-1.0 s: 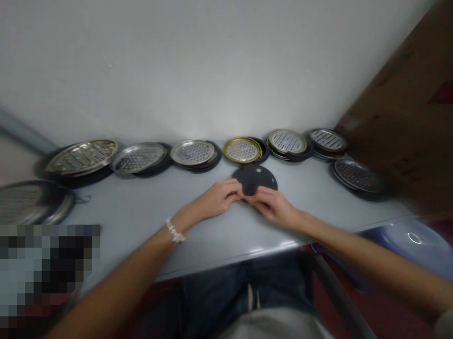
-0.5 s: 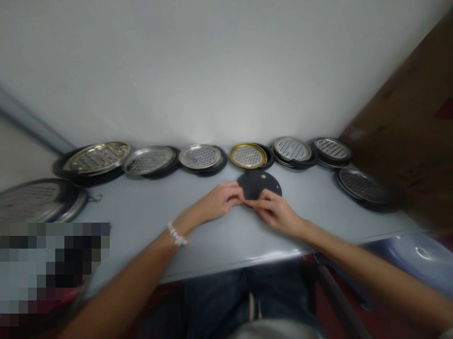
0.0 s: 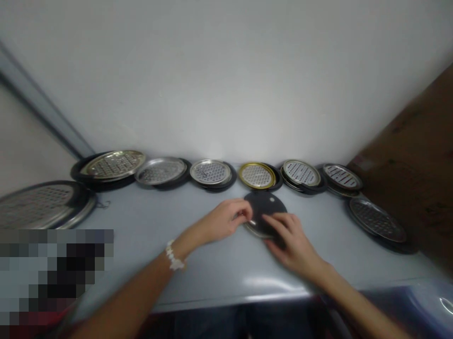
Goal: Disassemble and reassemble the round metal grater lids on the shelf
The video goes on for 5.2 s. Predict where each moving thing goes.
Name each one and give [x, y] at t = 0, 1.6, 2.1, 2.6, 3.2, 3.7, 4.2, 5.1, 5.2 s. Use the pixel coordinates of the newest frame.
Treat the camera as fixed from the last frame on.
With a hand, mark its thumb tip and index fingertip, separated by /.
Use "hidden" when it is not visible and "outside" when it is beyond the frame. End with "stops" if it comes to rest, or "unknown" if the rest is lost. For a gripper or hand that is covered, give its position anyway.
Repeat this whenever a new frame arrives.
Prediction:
black-backed round grater lid assembly: [265, 214] outside hidden hidden [14, 204] stops
black round base: [216, 177] [216, 177] [216, 177] [216, 177] [221, 176] [234, 208] [234, 215] [263, 222] [271, 221]
shallow steel dish: [210, 172] [210, 172] [210, 172] [210, 172] [210, 171] [219, 204] [215, 209] [209, 220] [212, 222]
thin perforated metal disc: [211, 172] [211, 172] [211, 172] [211, 172] [211, 171] [220, 204] [217, 210] [210, 219] [213, 221]
left hand: [247, 217]/[250, 222] outside unknown
right hand: [269, 239]/[263, 217] [272, 188]/[268, 187] [267, 189]/[265, 192] [266, 191]/[264, 194] [266, 190]/[265, 194] [262, 195]/[260, 199] [246, 210]/[248, 198] [268, 205]/[260, 199] [273, 202]/[264, 197]

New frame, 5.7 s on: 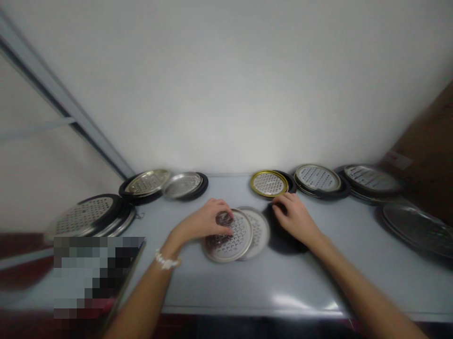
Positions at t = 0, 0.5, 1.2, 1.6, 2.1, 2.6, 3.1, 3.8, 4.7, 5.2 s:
shallow steel dish: [229, 234] [229, 233] [230, 236] [229, 235] [232, 231] [242, 227] [248, 230] [252, 228] [254, 226] [260, 218]
thin perforated metal disc: [230, 234] [231, 232] [230, 235] [230, 234] [233, 230] [242, 226] [248, 230] [250, 227] [245, 215] [223, 200]
rimmed perforated steel lid: [251, 233] [250, 232] [262, 229] [265, 227] [265, 228] [261, 226] hidden hidden hidden [255, 236]
left hand: [233, 233]/[234, 220] [233, 239]/[235, 218] [230, 220]/[234, 219] [231, 217]/[233, 219] [232, 213]/[235, 215] [238, 210]/[239, 212] [247, 222]/[245, 219] [245, 215]/[243, 216] [233, 201]/[236, 196] [218, 196]/[221, 194]
right hand: [274, 207]/[271, 206] [265, 221]/[260, 219] [276, 212]/[268, 210] [277, 208]/[272, 207] [270, 208]/[269, 208] [259, 221]/[256, 208] [266, 214]/[261, 208] [267, 206]/[266, 205] [268, 205]/[267, 204] [275, 199]/[277, 194]

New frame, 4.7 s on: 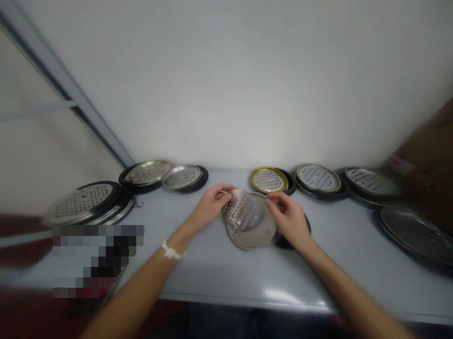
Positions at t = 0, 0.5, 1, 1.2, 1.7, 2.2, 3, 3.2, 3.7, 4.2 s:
shallow steel dish: [252, 221] [258, 213] [258, 212] [254, 208] [244, 212] [260, 200] [267, 194] [270, 188] [270, 185] [270, 181]
thin perforated metal disc: [243, 210] [222, 194] [225, 194] [220, 190] [221, 189] [219, 188] [214, 184] [214, 184] [218, 179] [228, 176]
left hand: [233, 195]/[235, 191] [217, 190]/[221, 188] [222, 197]/[229, 194] [216, 189]/[221, 185] [216, 189]/[221, 185] [215, 186]/[220, 182] [202, 176]/[198, 173] [204, 180]/[201, 178] [214, 184]/[211, 185] [223, 186]/[219, 184]
right hand: [267, 201]/[266, 200] [274, 196]/[277, 191] [276, 195]/[278, 188] [272, 203]/[272, 194] [264, 213]/[261, 203] [277, 200]/[280, 191] [283, 189]/[290, 186] [286, 188]/[295, 186] [285, 192]/[294, 188] [282, 192]/[293, 186]

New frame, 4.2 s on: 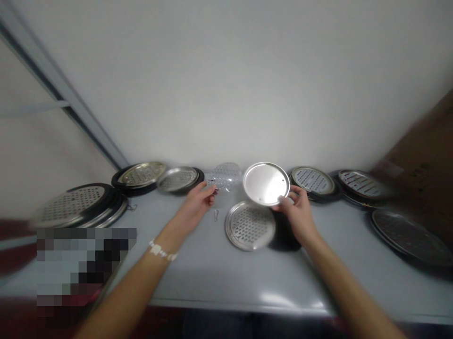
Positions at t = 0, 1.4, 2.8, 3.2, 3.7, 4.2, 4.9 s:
shallow steel dish: [266, 184] [245, 195] [249, 201] [262, 190] stops
thin perforated metal disc: [224, 179] [245, 195] [249, 200] [263, 191] stops
left hand: [219, 188]/[214, 186] [235, 203]/[231, 209] [236, 200]/[230, 223] [234, 250]/[236, 245] [235, 243]/[235, 241] [234, 232]/[231, 230] [233, 212]/[231, 210]
right hand: [277, 195]/[289, 188] [262, 203]/[270, 192] [264, 201]/[273, 194] [277, 193]/[285, 189] stops

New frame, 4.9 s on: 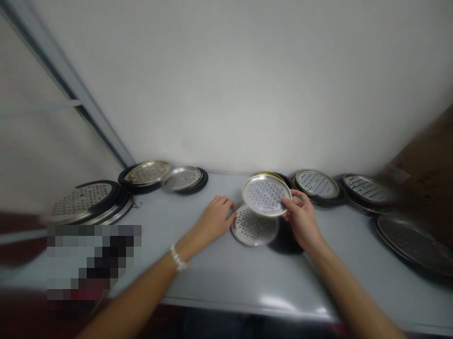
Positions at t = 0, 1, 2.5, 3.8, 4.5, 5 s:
shallow steel dish: [267, 195] [266, 198] [249, 217] [249, 217] [247, 221] [250, 216]
rimmed perforated steel lid: [255, 224] [231, 194] [250, 211] [250, 211] [248, 215] [252, 210]
left hand: [237, 213]/[235, 211] [214, 189]/[218, 183] [236, 199]/[236, 198] [237, 197]/[233, 207] stops
right hand: [280, 196]/[289, 193] [280, 197]/[288, 193] [268, 206]/[271, 198] [266, 204]/[265, 206] [263, 206]/[262, 211] [264, 208]/[262, 206]

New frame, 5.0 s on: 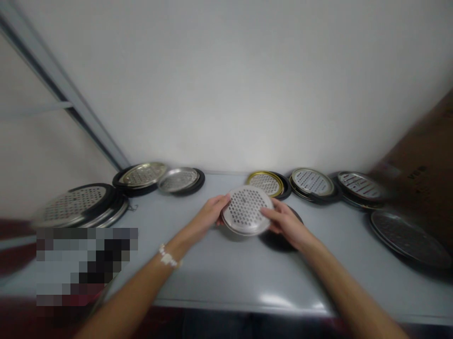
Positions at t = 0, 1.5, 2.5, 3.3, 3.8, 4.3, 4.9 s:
black round base: [280, 229] [262, 231] [303, 223] stops
shallow steel dish: [247, 216] [257, 233] hidden hidden hidden hidden hidden
rimmed perforated steel lid: [248, 209] [258, 228] [300, 223] stops
small wire clip: [215, 219] [215, 219] [217, 218] [220, 216] [229, 221] [239, 215] [241, 215]
left hand: [234, 196]/[233, 208] [240, 218]/[243, 214] [224, 206]/[227, 206] [219, 216]/[221, 214] [228, 221]/[230, 221] [241, 213]/[238, 208] [241, 216]/[238, 214]
right hand: [260, 207]/[259, 205] [272, 210]/[269, 208] [250, 215]/[246, 213] [243, 211]/[247, 213] [240, 215]/[241, 218] [241, 209]/[242, 217] [239, 213]/[240, 218]

